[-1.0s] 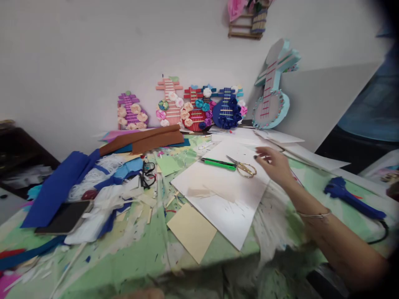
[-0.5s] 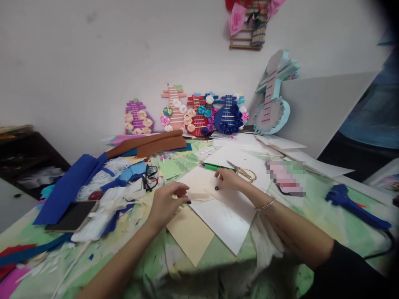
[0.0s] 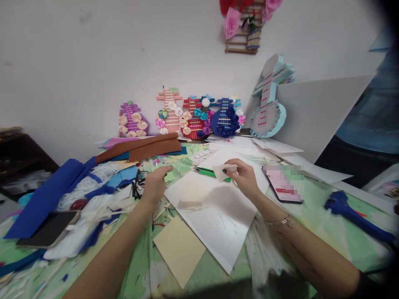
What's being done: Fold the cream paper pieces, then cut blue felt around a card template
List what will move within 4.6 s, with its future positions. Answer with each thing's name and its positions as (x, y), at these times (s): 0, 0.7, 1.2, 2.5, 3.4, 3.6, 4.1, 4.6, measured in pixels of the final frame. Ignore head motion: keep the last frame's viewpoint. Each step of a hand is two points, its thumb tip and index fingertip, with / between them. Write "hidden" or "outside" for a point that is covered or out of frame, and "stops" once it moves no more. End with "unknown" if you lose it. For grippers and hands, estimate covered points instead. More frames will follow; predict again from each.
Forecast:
cream paper square: (223, 172) (212, 201) (212, 202) (209, 200) (207, 200) (207, 204) (208, 206) (208, 209)
stack of cream paper pieces: (190, 191) (192, 180) (182, 185) stops
left hand: (168, 174)/(175, 173) (198, 204)/(199, 190) (199, 215)/(206, 195) (203, 209)/(207, 209) (201, 205)/(205, 211) (202, 205)/(205, 206) stops
right hand: (224, 170)/(225, 169) (225, 204)/(221, 207) (216, 199)/(215, 206) (219, 201)/(218, 204) (216, 201)/(210, 205) stops

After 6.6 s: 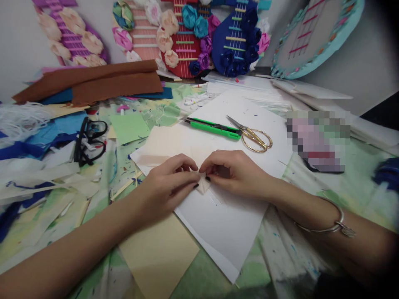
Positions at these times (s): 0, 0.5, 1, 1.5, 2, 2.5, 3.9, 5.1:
left hand: (194, 181)/(204, 181) (197, 190)/(202, 187) (195, 183)/(204, 181) (193, 177)/(199, 174) (191, 176)/(196, 175) (195, 186)/(206, 189) (191, 198)/(207, 190) (188, 197)/(209, 187)

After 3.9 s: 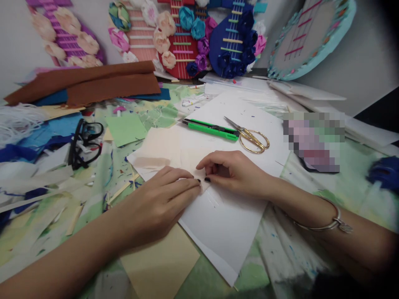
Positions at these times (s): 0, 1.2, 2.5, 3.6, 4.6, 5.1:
left hand: (188, 201)/(205, 192) (185, 200)/(206, 189) (189, 190)/(199, 200) (195, 182)/(195, 182) (194, 182)/(199, 186) (197, 191)/(202, 191)

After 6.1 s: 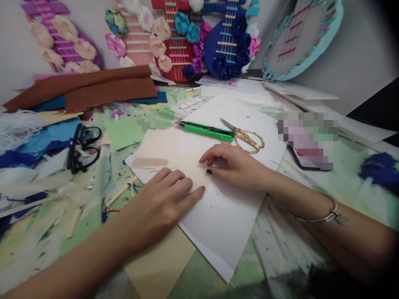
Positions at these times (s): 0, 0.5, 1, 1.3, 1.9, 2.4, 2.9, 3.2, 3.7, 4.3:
cream paper square: (198, 174) (199, 174) (194, 174) (195, 173) (188, 177) (187, 174) stops
left hand: (192, 200)/(205, 191) (192, 199)/(205, 190) (191, 192)/(203, 178) (191, 193)/(202, 179) (188, 190)/(194, 168) (181, 178)/(180, 183) (179, 177)/(180, 182) (179, 178)/(180, 181) (179, 178)/(179, 176) (181, 180)/(184, 180)
right hand: (211, 171)/(202, 165) (220, 167)/(204, 164) (216, 183)/(199, 181) (217, 186)/(203, 186) (218, 182)/(199, 187) (215, 189)/(195, 192) (215, 190)/(196, 194) (215, 191)/(196, 195) (210, 193)/(192, 193) (209, 194)/(195, 195)

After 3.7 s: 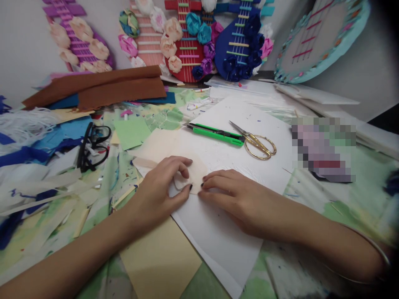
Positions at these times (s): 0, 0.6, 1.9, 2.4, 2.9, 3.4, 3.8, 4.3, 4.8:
left hand: (187, 183)/(187, 181) (189, 186)/(191, 185) (187, 186)/(191, 185) (187, 187)/(191, 185) (171, 187)/(190, 181) (173, 188)/(191, 181) (172, 189)/(191, 181) stops
right hand: (219, 201)/(200, 200) (218, 202)/(203, 202) (216, 200)/(198, 194) (215, 203)/(197, 197) (215, 203)/(198, 198) (200, 214)/(189, 196) (206, 207)/(203, 204) (210, 206)/(207, 204) (202, 213)/(196, 203)

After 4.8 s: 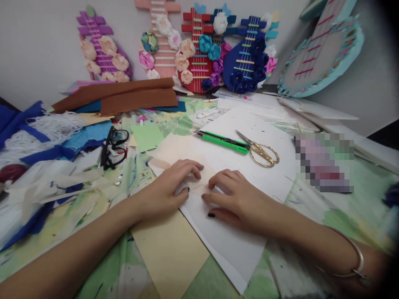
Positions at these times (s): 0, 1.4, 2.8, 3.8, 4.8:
cream paper square: (199, 184) (207, 177) (208, 188) stops
left hand: (182, 189)/(201, 183) (201, 193)/(206, 190) (202, 183)/(204, 187) stops
right hand: (211, 212)/(205, 203) (222, 186)/(217, 185) (215, 186)/(209, 184) (216, 184)/(209, 183) (216, 183)/(209, 183)

